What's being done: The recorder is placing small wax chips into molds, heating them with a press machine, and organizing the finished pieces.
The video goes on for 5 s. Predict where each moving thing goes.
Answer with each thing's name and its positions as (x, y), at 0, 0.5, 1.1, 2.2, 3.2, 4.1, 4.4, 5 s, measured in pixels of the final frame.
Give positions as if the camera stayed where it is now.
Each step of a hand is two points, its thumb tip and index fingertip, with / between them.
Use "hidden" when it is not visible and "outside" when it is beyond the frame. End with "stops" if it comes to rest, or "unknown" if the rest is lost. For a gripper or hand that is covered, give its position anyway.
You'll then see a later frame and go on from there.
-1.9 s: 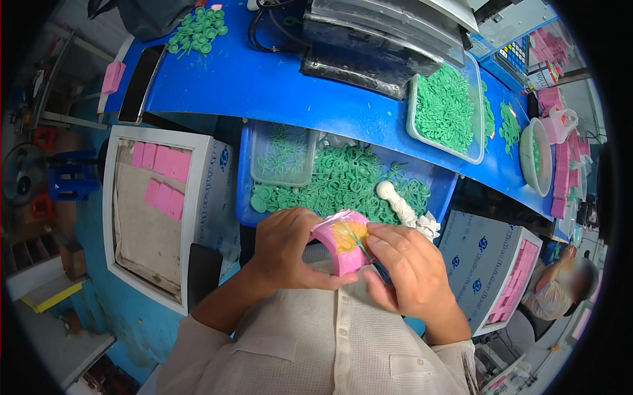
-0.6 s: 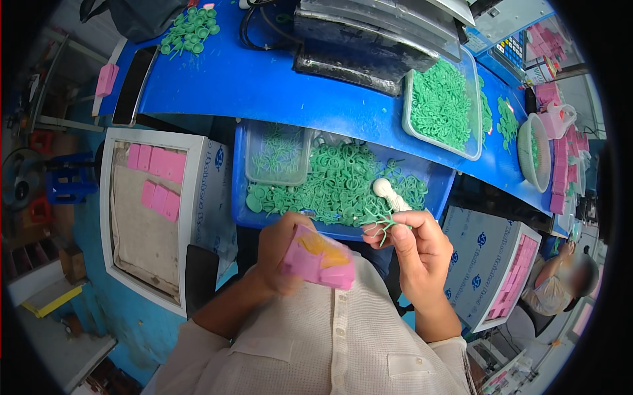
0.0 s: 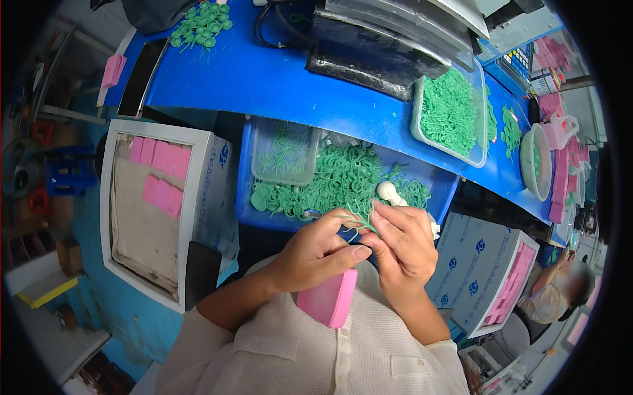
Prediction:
large pink rubber mold: (328, 296) (329, 289) (353, 286) (348, 294) (300, 240) (306, 199) (305, 198) (310, 186)
green branched wax piece: (356, 221) (347, 228) (355, 252) (367, 243) hidden hidden hidden hidden
white cloth powder pouch: (394, 197) (394, 197) (394, 197) (394, 197) (394, 197) (394, 197) (396, 206) (450, 240)
left hand: (362, 252)/(364, 232) (354, 233)/(352, 227) (365, 253)/(363, 241) (368, 247)/(358, 242) (319, 201)/(309, 197) (272, 163)/(324, 176) (260, 163)/(324, 173) (266, 153)/(328, 162)
right hand: (362, 237)/(373, 213) (364, 246)/(372, 233) (364, 251)/(370, 247) (370, 250)/(363, 250) (350, 218)/(339, 204) (338, 258)/(325, 239) (400, 231)/(416, 202) (423, 272)/(452, 219)

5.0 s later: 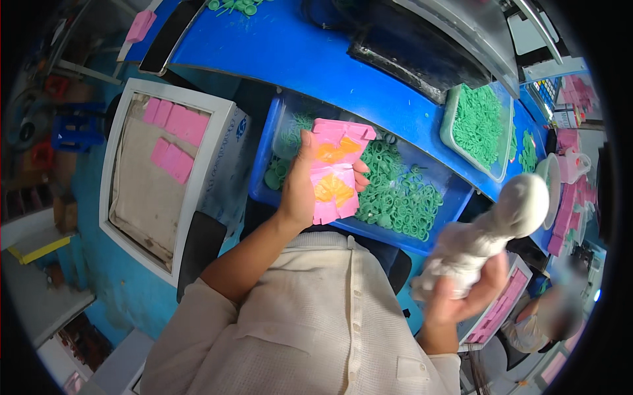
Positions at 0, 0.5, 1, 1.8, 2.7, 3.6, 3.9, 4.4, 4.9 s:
large pink rubber mold: (336, 170) (346, 169) (352, 167) (356, 176) (352, 187) (350, 177) (340, 174) (385, 198) (390, 218)
white cloth powder pouch: (480, 242) (373, 230) (369, 221) (472, 238) (455, 212) (472, 245) (451, 216) (440, 227) (440, 227)
left hand: (298, 128)/(357, 149) (311, 134)/(363, 153) (316, 131)/(367, 154) (322, 130)/(377, 153) (320, 139)/(373, 162) (311, 133)/(370, 155) (297, 129)/(361, 148) (355, 173)/(384, 185) (383, 224)/(381, 203)
right hand: (439, 274)/(472, 226) (379, 270)/(398, 228) (381, 263)/(388, 224) (421, 267)/(448, 246) (420, 237)/(445, 217) (443, 294)/(473, 269) (449, 254)/(464, 231) (388, 217)/(403, 178) (384, 237)/(405, 216)

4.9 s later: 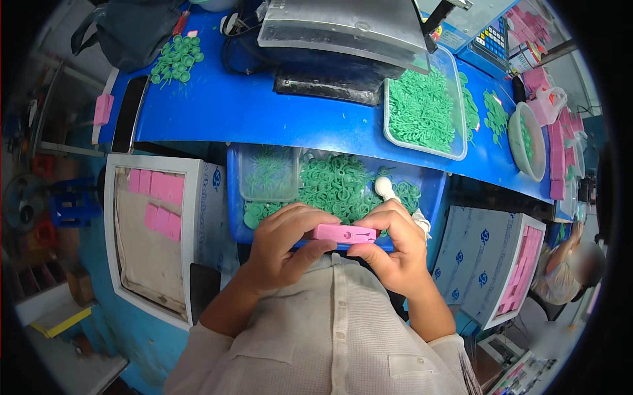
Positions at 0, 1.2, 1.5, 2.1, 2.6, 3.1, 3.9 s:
large pink rubber mold: (345, 234) (337, 233) (459, 198) (477, 74) (485, 77) (399, 230) (392, 267)
clear plastic plate: (344, 25) (344, 25) (344, 25) (270, 214) (223, 197) (354, 205) (340, 252)
small pink rubber mold: hidden hidden hidden (290, 142) (241, 93) stops
left hand: (337, 242)/(333, 222) (339, 226)/(335, 201) (258, 34)/(311, 59) (174, 255)/(208, 276) (164, 231)/(197, 248) (310, 284)/(330, 282) (311, 305)/(324, 296)
right hand: (345, 252)/(360, 228) (338, 258)/(347, 206) (425, 219)/(473, 173) (473, 90)/(488, 58) (485, 94)/(493, 73) (388, 255)/(422, 180) (359, 284)/(436, 237)

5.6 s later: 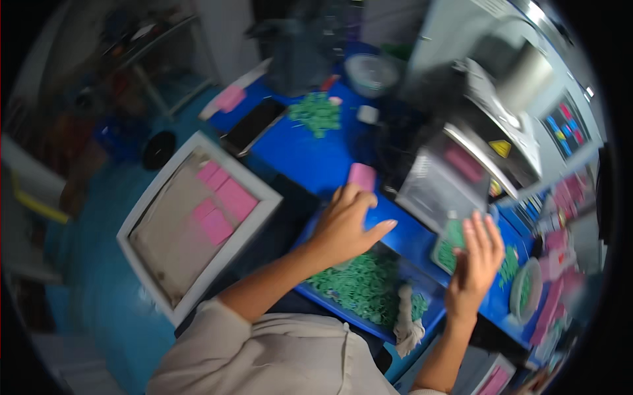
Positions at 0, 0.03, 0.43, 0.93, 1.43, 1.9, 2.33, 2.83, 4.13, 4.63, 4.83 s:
small pink rubber mold: (361, 178) (362, 182) (342, 183) (189, 254) stops
pink mold with tree pattern: (243, 206) (243, 206) (243, 206) (243, 206) (243, 206) (243, 206) (241, 204) (337, 270) (376, 301) (380, 295) (375, 292)
left hand: (386, 232)/(375, 210) (385, 221)/(367, 198) (345, 200)/(333, 185) (195, 261)/(187, 249) (237, 213)/(250, 196) (234, 206)/(238, 187) (243, 217)/(240, 199) (325, 286)/(332, 252) (357, 300)/(357, 298) (357, 322)/(378, 300) (361, 324)/(377, 291)
right hand: (457, 251)/(464, 226) (463, 246)/(467, 222) (474, 222)/(475, 206) (481, 223)/(480, 206) (486, 222)/(484, 204) (489, 223)/(486, 203) (488, 235)/(496, 216) (352, 284)/(339, 288) (387, 308)/(371, 312) (381, 306)/(394, 296) (373, 308)/(382, 301)

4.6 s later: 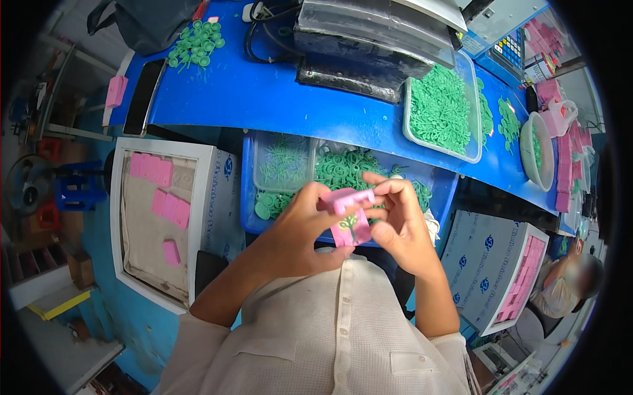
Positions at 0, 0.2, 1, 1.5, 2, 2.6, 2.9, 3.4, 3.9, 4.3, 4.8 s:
pink mold with tree pattern: (349, 216) (344, 213) (314, 201) (315, 201) (302, 197) (294, 194) (285, 188) (292, 185) (304, 194) (307, 182) (314, 183)
green tree-shaped wax piece: (348, 225) (346, 225) (330, 221) (334, 223) (351, 216) (327, 249) (351, 221) (342, 210) (355, 217) (349, 211) hidden
left hand: (345, 253)/(358, 218) (350, 254)/(353, 206) (331, 239)/(327, 195) (311, 227)/(326, 201) (304, 222)/(312, 193) (321, 232)/(307, 190) (323, 228)/(300, 182) (343, 229)/(318, 171) (350, 232)/(328, 177) (347, 221)/(331, 175) (339, 207)/(337, 179)
right hand: (361, 227)/(377, 205) (357, 228)/(365, 215) (344, 238)/(352, 227) (349, 233)/(354, 229) (366, 228)/(372, 225) (344, 255)/(349, 249) (356, 238)/(362, 232) (353, 228)/(345, 225) (348, 225)/(346, 231) (346, 233)/(355, 233) (390, 203)/(393, 210)

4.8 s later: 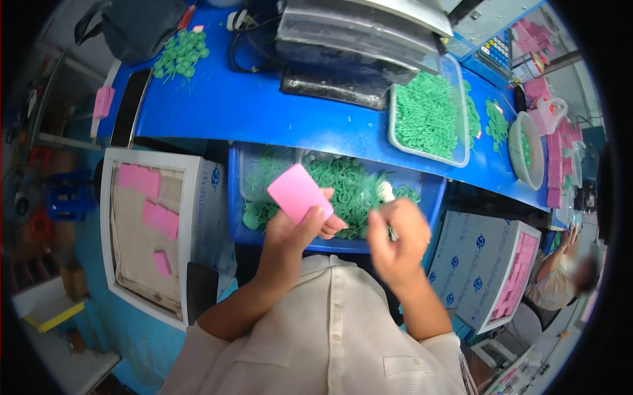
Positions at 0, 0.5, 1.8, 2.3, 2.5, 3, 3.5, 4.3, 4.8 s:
white cloth powder pouch: (388, 197) (388, 197) (391, 210) (369, 240) (337, 242) (398, 230) (391, 222) (401, 219) (401, 219)
pink mold with tree pattern: (300, 195) (326, 232) (282, 200) (301, 203) (301, 193) (306, 209) (307, 218) (351, 248) (348, 240)
left hand: (326, 217)/(324, 189) (311, 239)/(329, 205) (241, 164)/(296, 184) (269, 167)/(312, 176) (265, 161)/(309, 172) (281, 163)/(319, 183) (287, 180)/(321, 196) (349, 259)/(343, 238) (348, 243)/(343, 227)
right hand: (377, 211)/(381, 218) (330, 228)/(319, 243) (400, 234)/(411, 221) (374, 281)/(394, 250) (369, 275)/(374, 246) (383, 245)/(393, 230) (393, 246)/(405, 214) (369, 245)/(360, 239) (358, 246)/(361, 226)

